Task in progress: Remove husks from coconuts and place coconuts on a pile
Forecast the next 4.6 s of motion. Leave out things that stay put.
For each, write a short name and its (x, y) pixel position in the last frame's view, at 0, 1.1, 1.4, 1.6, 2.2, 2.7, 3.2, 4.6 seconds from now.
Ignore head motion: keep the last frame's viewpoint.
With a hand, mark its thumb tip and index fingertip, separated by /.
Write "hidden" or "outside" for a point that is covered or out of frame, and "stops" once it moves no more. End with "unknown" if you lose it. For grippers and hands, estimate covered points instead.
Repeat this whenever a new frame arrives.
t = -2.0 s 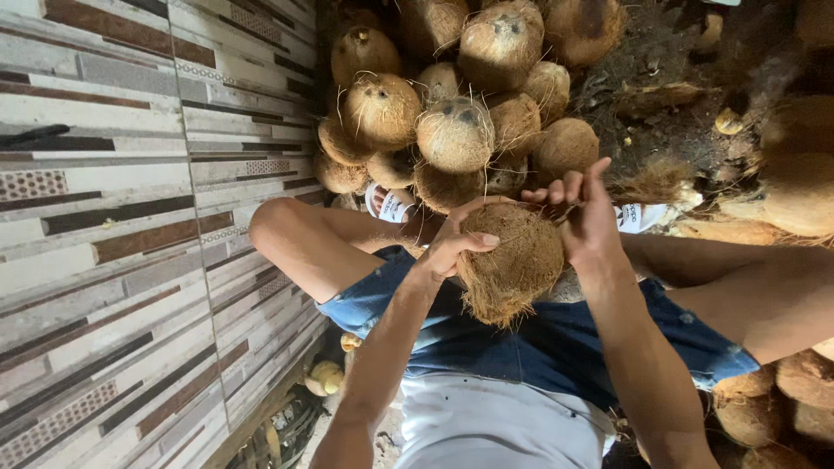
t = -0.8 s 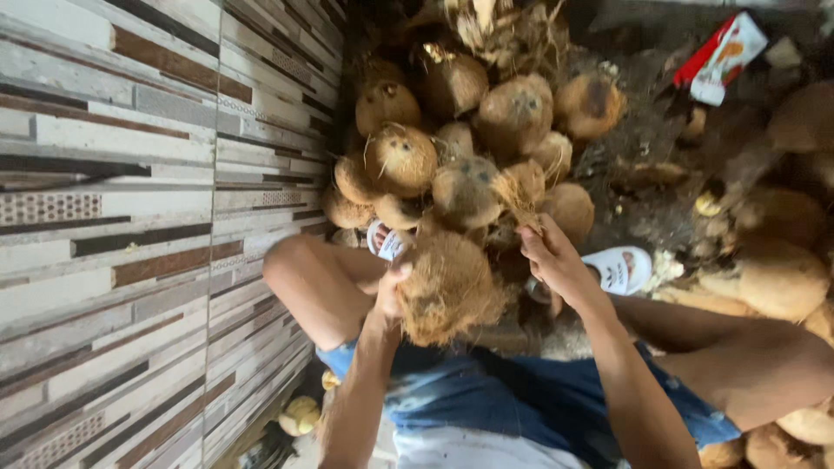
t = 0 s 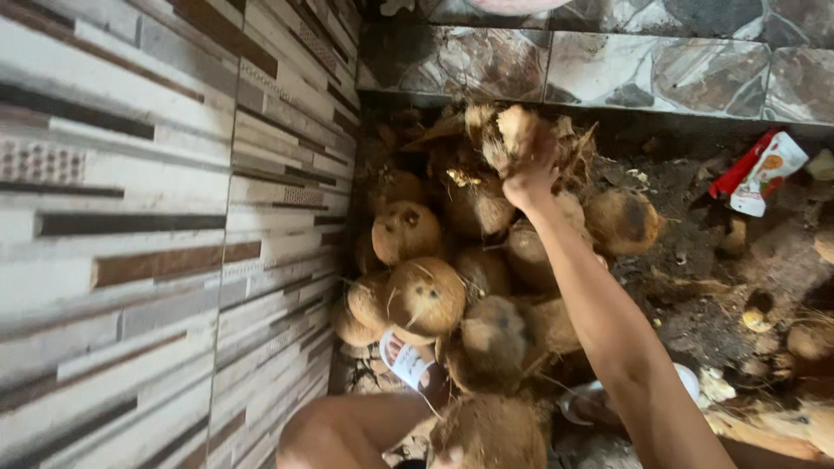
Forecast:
right hand: (507, 188)/(549, 135) outside outside outside outside outside outside outside

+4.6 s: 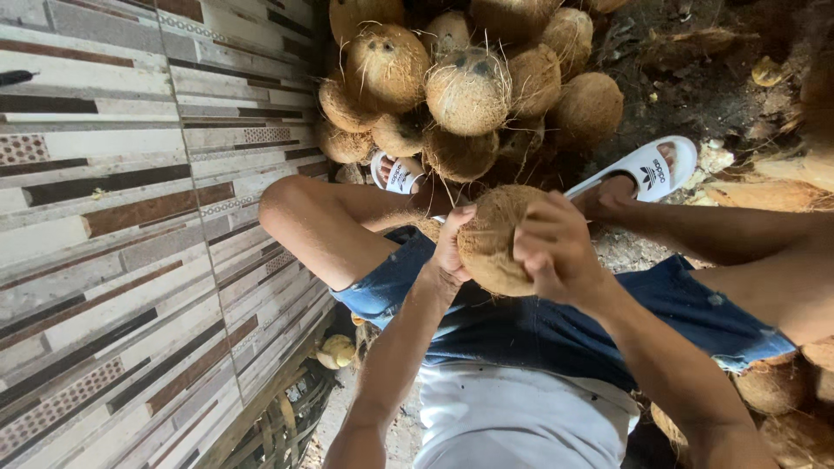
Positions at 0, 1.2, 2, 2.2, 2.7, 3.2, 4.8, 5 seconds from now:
large brown coconut: (508, 240) (516, 242) (502, 237) (500, 236) (494, 240) (485, 224) hidden (454, 170)
thick chunk of coconut husk: hidden (550, 240) (590, 203) (582, 203) (643, 162) (551, 208) outside outside
left hand: (479, 211)/(499, 207) (470, 230)/(494, 206) (453, 209)/(490, 207) (452, 201)/(490, 200) (445, 200)/(484, 198) (439, 181)/(475, 181) unknown
right hand: (539, 266)/(527, 276) (602, 196)/(559, 236) (609, 219)/(585, 177) (514, 250)/(523, 186) (615, 182)/(585, 197) (555, 249)/(533, 167) outside outside

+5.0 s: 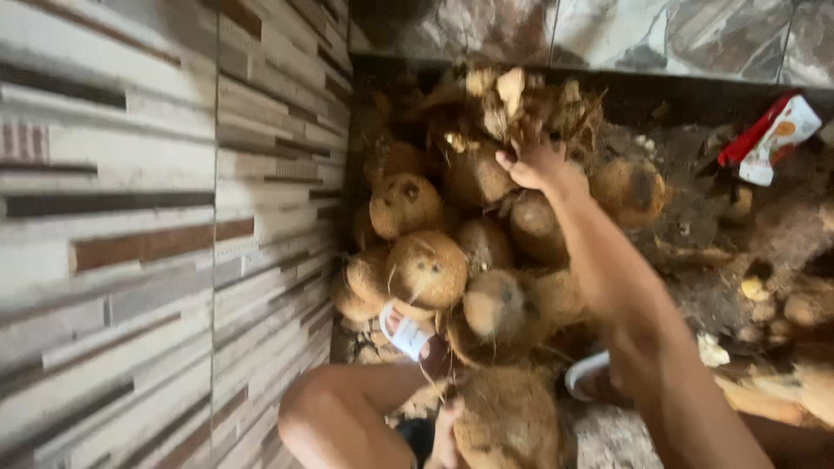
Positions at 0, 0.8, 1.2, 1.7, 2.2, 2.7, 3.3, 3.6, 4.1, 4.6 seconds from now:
large brown coconut: (506, 419) (557, 449) outside outside outside outside outside outside outside (532, 445)
left hand: (482, 401)/(516, 393) outside/(497, 397) (505, 446)/(539, 413) (517, 451)/(537, 424) (543, 468)/(544, 415) outside/(548, 423) (505, 453)/(530, 423) (525, 458)/(553, 426) outside/(566, 443) (485, 437)/(486, 380)
right hand: (496, 163)/(517, 147) outside/(596, 401) outside outside outside outside outside outside outside outside/(663, 454)

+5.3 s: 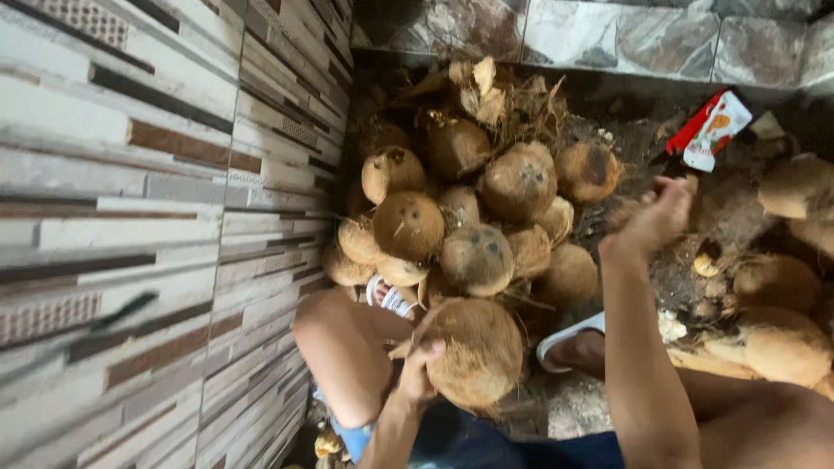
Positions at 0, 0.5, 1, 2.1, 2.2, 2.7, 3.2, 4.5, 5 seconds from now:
large brown coconut: (472, 352) hidden hidden (461, 152) (456, 153) (456, 151) (455, 157) (448, 170) (448, 170)
small wad of husk fibers: (631, 214) (510, 92) hidden hidden hidden hidden hidden hidden hidden
right hand: (679, 188)/(655, 186) (506, 109)/(502, 93) (452, 90)/(487, 64) (447, 180)/(491, 142) (450, 178)/(484, 142) (440, 176)/(483, 140) (435, 199)/(476, 142) (590, 428)/(586, 353) (709, 452)/(712, 379)

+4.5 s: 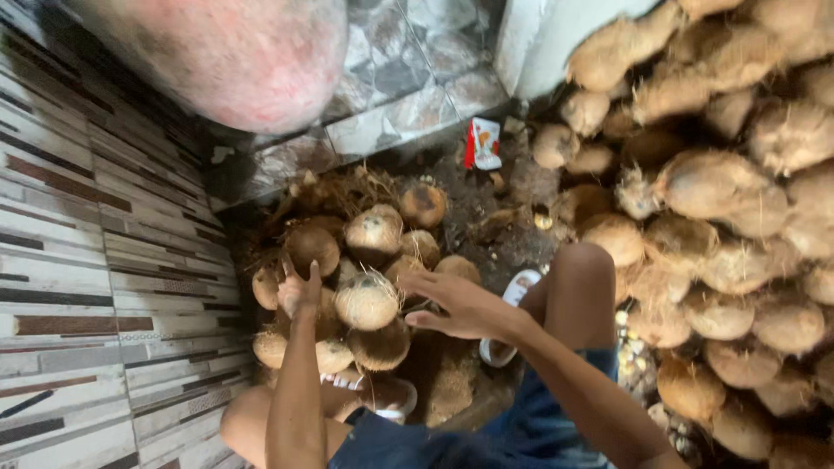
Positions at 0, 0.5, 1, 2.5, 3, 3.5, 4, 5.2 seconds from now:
tufted brown coconut: (555, 145) (555, 145) (555, 145) (541, 195) (549, 187) (509, 167) (460, 315) (452, 376)
left hand: (318, 264)/(287, 262) (315, 273)/(283, 262) (451, 185)/(439, 161) (555, 154)/(545, 155) (533, 143)/(529, 141) (346, 253)/(350, 249) (373, 343)/(376, 325) (392, 355)/(422, 346)
right hand: (407, 326)/(395, 289) (471, 294)/(446, 253) (520, 188)/(520, 180) (532, 185)/(560, 158) (543, 157)/(577, 146) (555, 145)/(549, 113) (486, 310)/(452, 287) (460, 325)/(456, 324)

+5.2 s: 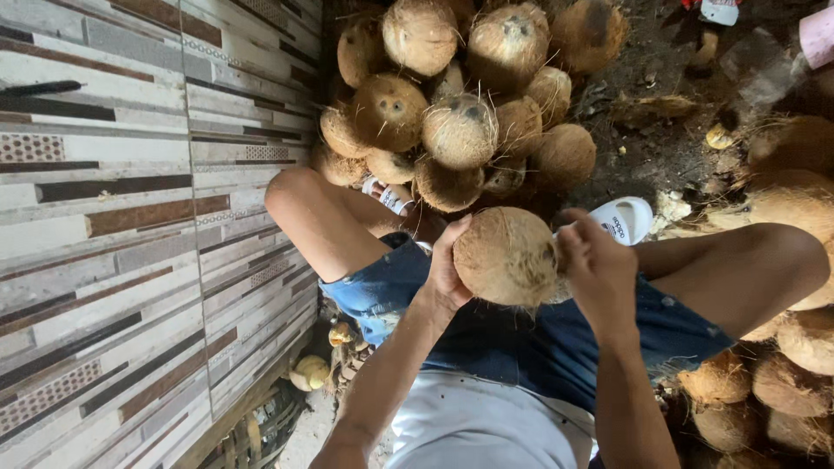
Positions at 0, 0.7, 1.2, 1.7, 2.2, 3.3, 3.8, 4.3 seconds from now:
tufted brown coconut: (506, 255) (504, 269) (504, 267) (514, 264) (516, 264) (511, 259) (497, 235) (495, 240)
tuft of pale husk fibers: hidden hidden hidden hidden (576, 232) (653, 198) (643, 229) (562, 240)
left hand: (468, 219)/(500, 221) (464, 225)/(509, 234) (471, 238)/(498, 242) (478, 237)/(502, 244) (475, 237)/(501, 241) (468, 232)/(501, 233) (451, 209)/(491, 210) (448, 214)/(481, 209)
right hand: (569, 233)/(561, 225) (553, 255)/(548, 269) (536, 254)/(542, 225) (577, 226)/(553, 223) (602, 225)/(590, 205) (652, 220)/(614, 232) (632, 240)/(604, 258) (551, 251)/(569, 288)

